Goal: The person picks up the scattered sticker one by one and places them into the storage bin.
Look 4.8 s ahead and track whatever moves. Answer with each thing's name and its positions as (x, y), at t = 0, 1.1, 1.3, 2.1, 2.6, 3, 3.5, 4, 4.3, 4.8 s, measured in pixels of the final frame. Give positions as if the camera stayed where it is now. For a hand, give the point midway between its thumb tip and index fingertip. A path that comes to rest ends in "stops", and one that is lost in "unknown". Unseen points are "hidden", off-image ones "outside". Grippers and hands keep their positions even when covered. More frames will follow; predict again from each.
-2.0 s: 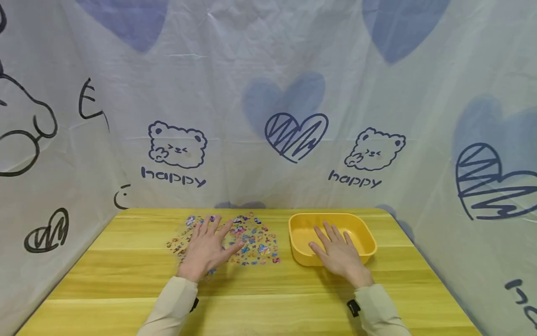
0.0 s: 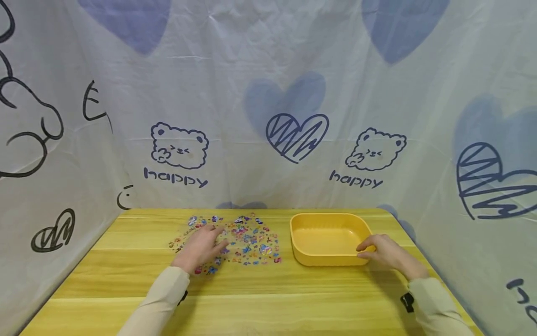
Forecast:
clear sticker sheet with blue and purple figures: (206, 226) (206, 226) (206, 226) (207, 227) (208, 227) (209, 227) (209, 227) (212, 221) (215, 222) (230, 221)
left hand: (227, 231) (191, 228) (186, 225) (197, 227) (198, 225) (196, 221) (197, 216) (198, 215) (200, 216) (211, 218)

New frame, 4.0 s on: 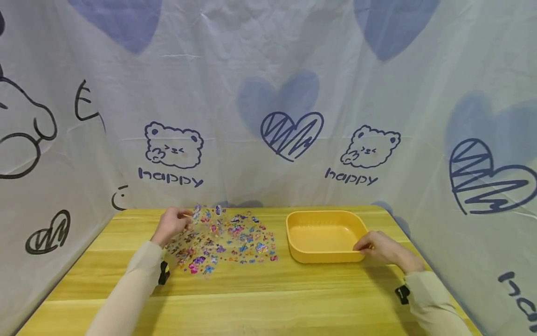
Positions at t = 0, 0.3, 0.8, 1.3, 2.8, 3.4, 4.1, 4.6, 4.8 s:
clear sticker sheet with blue and purple figures: (207, 220) (210, 221) (226, 220) (245, 218) (309, 228) (317, 236) (330, 237) (337, 239) (333, 242)
left hand: (194, 214) (195, 216) (207, 217) (225, 215) (289, 212) (300, 221) (311, 220) (319, 223) (318, 226)

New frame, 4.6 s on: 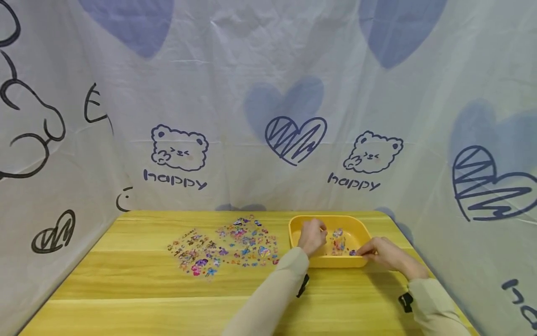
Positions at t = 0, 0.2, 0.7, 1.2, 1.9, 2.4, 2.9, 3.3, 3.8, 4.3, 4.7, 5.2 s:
left hand: (322, 228) (320, 230) (321, 230) (314, 225) (294, 222) (286, 223) (272, 228) (258, 230) (242, 230) (226, 230) (211, 231) (193, 236)

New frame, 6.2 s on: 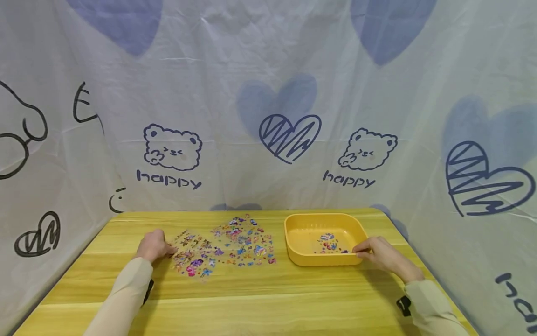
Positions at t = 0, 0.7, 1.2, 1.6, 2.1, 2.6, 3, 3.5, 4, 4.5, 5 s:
clear sticker sheet with small brown figures: (188, 248) (189, 247) (189, 247) (191, 242) (190, 233) (198, 223) (218, 216) (242, 213) (267, 212) (289, 213) (306, 219)
left hand: (174, 244) (174, 245) (169, 244) (170, 234) (173, 221) (182, 212) (199, 207) (222, 203) (247, 202) (266, 203) (285, 208)

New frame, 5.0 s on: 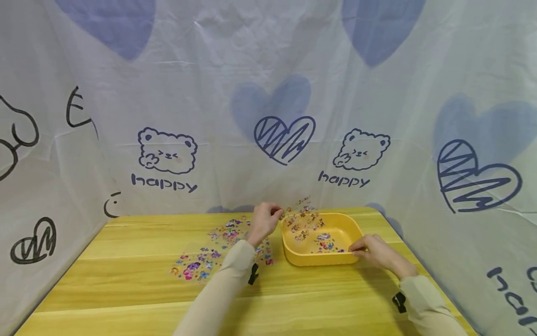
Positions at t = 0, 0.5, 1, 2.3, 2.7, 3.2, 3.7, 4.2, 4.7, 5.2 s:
clear sticker sheet with small brown figures: (302, 219) (320, 231) (327, 236) (327, 242) stops
left hand: (281, 209) (299, 216) (304, 223) (309, 225) (304, 223) (292, 225) (274, 230) (254, 234) (236, 231) (214, 233)

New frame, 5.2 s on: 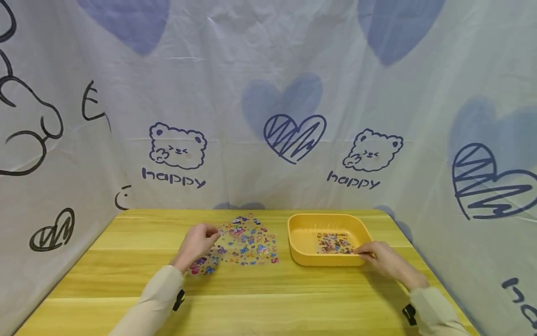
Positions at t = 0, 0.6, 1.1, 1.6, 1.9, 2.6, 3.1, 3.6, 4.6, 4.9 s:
clear sticker sheet with pink and purple figures: (205, 262) (205, 262) (205, 262) (203, 259) (203, 258) (198, 252) (195, 246) (195, 230) (225, 221) (237, 217)
left hand: (221, 230) (199, 246) (191, 258) (189, 257) (189, 257) (176, 247) (174, 236) (175, 222) (200, 214) (211, 211)

